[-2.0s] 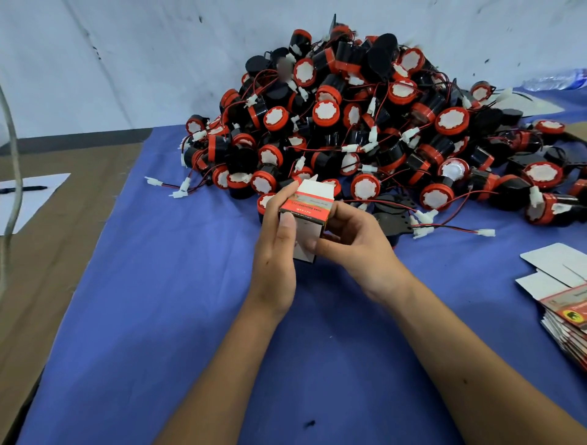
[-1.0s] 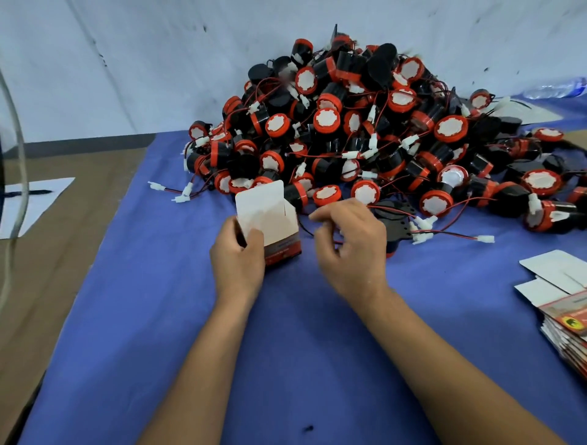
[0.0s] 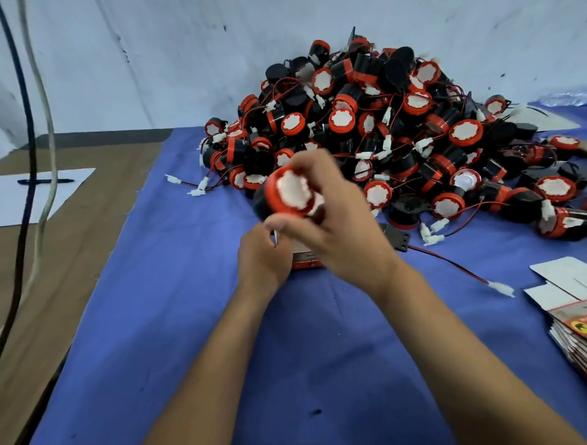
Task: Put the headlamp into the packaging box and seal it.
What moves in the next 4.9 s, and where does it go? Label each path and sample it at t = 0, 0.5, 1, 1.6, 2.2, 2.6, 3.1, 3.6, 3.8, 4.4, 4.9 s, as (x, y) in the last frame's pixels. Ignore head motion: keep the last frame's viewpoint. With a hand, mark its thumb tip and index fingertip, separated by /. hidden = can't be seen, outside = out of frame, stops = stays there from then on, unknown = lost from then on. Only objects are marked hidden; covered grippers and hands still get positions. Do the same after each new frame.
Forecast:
red and white packaging box: (304, 257) (296, 241) (307, 233) (305, 221) (305, 223) (306, 215) (310, 219) (312, 219) (313, 218) (322, 240) (322, 247)
red and black headlamp: (288, 195) (310, 223) (306, 237) hidden hidden hidden hidden hidden hidden (320, 243) hidden
left hand: (282, 228)/(288, 227) (285, 226)/(297, 230) (304, 228)/(303, 221) (303, 234)/(301, 242) (307, 230)/(311, 226) (306, 227)/(308, 228) (303, 242)/(313, 232) (323, 259)/(321, 225) (322, 262)/(322, 223) (303, 230)/(314, 221) (295, 242)/(313, 237)
right hand: (265, 215)/(287, 174) (295, 242)/(321, 218) (325, 228)/(330, 207) (320, 237)/(313, 239) (323, 220)/(314, 213) (313, 218)/(313, 226) (308, 226)/(311, 245) (310, 228)/(305, 241) (309, 239)/(311, 257) (333, 229)/(327, 221) (327, 260)/(324, 236)

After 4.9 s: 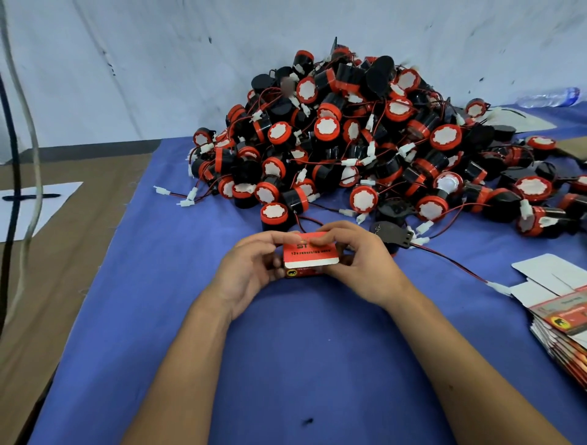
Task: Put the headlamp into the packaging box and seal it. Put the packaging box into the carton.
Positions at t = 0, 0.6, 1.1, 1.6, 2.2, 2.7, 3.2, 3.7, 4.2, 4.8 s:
red and white packaging box: (310, 254) (308, 252) (303, 250) (306, 253) (304, 249) (307, 252) hidden outside hidden hidden
red and white packaging box: (559, 301) (559, 301) (559, 301) (559, 301) (559, 301) (559, 301) (559, 301) (559, 301) (551, 300) (527, 259)
left hand: (283, 250)/(301, 244) (309, 275)/(304, 235) (308, 271)/(302, 228) (298, 252)/(298, 237) (281, 266)/(294, 241) (293, 265)/(306, 246) outside outside (523, 283)/(529, 288) (521, 241)/(509, 244)
right hand: (315, 266)/(312, 242) (309, 263)/(308, 240) (314, 251)/(296, 232) (320, 252)/(306, 238) (321, 257)/(306, 234) (321, 265)/(308, 247) unknown

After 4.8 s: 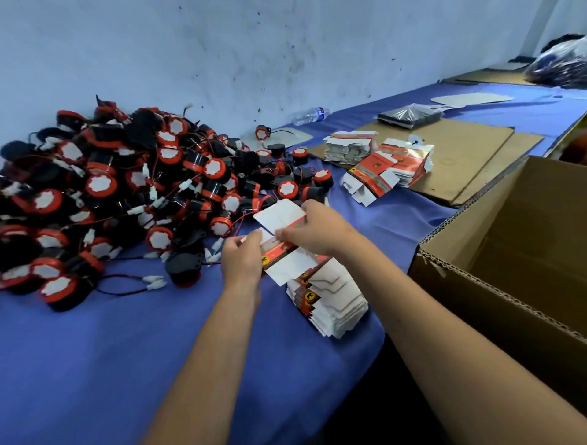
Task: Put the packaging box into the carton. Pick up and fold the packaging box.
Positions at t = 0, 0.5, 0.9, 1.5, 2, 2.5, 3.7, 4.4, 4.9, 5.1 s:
red and white packaging box: (284, 243) (98, 321) (109, 281) (105, 303) (111, 301) (78, 296) (35, 309) (109, 295) (106, 290) (108, 289)
left hand: (259, 236)/(258, 240) (78, 325)/(81, 312) (47, 319)/(47, 273) (105, 320)/(58, 260) (109, 314)/(79, 267) (55, 291)/(32, 267) outside (112, 319)/(71, 262) (110, 307)/(69, 264) (110, 308)/(68, 265)
right hand: (274, 233)/(299, 222) (83, 382)/(82, 275) (88, 279)/(91, 273) (87, 278)/(69, 299) (92, 273)/(68, 299) (93, 267)/(64, 280) (57, 334)/(71, 332) (81, 308)/(78, 287) (96, 298)/(89, 284) (99, 299)/(90, 280)

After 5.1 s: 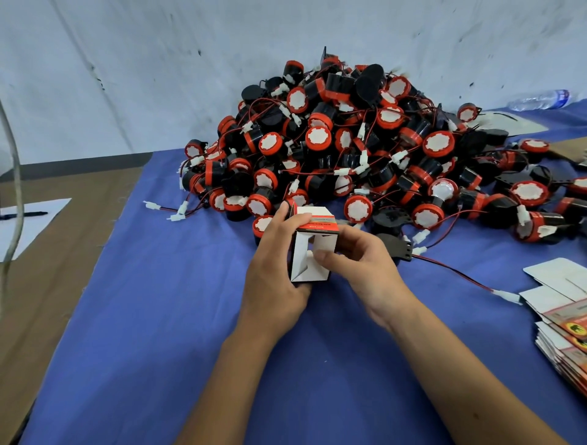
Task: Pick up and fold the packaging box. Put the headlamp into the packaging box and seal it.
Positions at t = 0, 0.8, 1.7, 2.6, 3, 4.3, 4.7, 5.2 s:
red and white packaging box: (314, 246) (308, 240) (293, 252) (312, 219) (288, 257) (287, 246) (287, 233) (289, 242)
red and black headlamp: (358, 208) (358, 208) (347, 211) (250, 248) (298, 244) hidden hidden hidden
left hand: (318, 268)/(308, 212) (299, 254)/(297, 218) (276, 253)/(279, 245) (280, 255)/(273, 242) (269, 241)/(282, 252) (297, 254)/(289, 250) (289, 257)/(285, 255) (302, 270)/(293, 253)
right hand: (316, 255)/(312, 233) (316, 276)/(302, 271) (328, 224)/(341, 192) (238, 270)/(249, 224) (287, 262)/(302, 233) (297, 241)/(292, 243) (281, 253)/(283, 259) (285, 256)/(281, 265)

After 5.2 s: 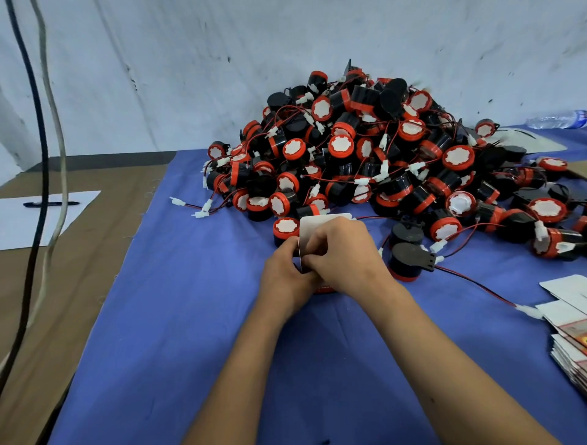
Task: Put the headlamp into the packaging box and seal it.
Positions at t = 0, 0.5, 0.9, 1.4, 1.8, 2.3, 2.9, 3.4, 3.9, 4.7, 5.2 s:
red and white packaging box: (312, 243) (317, 244) (328, 256) (325, 271) (327, 270) (323, 268) (320, 268) (324, 267) (323, 261) (322, 261) (357, 267)
left hand: (323, 270)/(314, 254) (327, 285)/(324, 241) (325, 277)/(320, 244) (305, 269)/(318, 257) (324, 278)/(320, 267) (324, 288)/(321, 246) (327, 285)/(321, 245) (317, 279)/(313, 257) (316, 274)/(311, 268) (327, 277)/(330, 263) (360, 276)/(353, 258)
right hand: (309, 256)/(305, 264) (305, 271)/(314, 281) (335, 249)/(335, 236) (328, 281)/(324, 253) (329, 279)/(326, 260) (331, 262)/(320, 248) (327, 265)/(316, 246) (334, 270)/(326, 261) (335, 271)/(335, 266) (340, 274)/(337, 270) (376, 271)/(364, 240)

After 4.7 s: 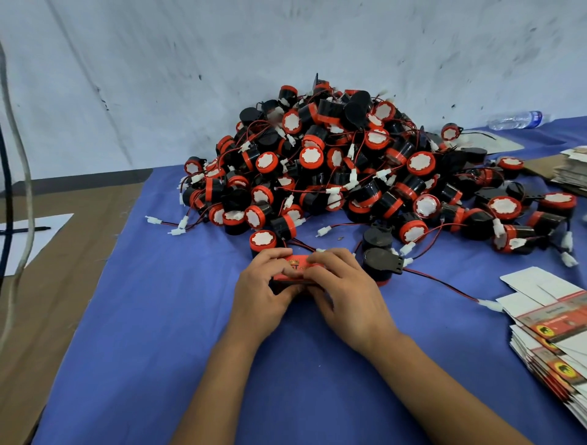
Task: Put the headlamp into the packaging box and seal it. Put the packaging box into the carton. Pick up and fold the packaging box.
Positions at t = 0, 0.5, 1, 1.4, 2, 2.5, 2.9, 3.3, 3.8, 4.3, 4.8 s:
red and white packaging box: (295, 271) (326, 275) outside hidden hidden hidden hidden hidden hidden hidden hidden
red and white packaging box: (553, 312) (553, 312) (553, 312) (553, 312) (553, 312) (548, 289) (352, 276) (282, 258) (306, 263) (264, 255) (275, 257)
left hand: (302, 286)/(303, 272) (329, 283)/(322, 267) outside outside (548, 296)/(552, 294) (509, 270)/(503, 268) (340, 255)/(341, 248) (243, 257)/(245, 256) (321, 297)/(264, 211) (264, 241)/(242, 215) (275, 238)/(277, 237)
right hand: (312, 283)/(310, 279) (343, 278)/(331, 249) unknown

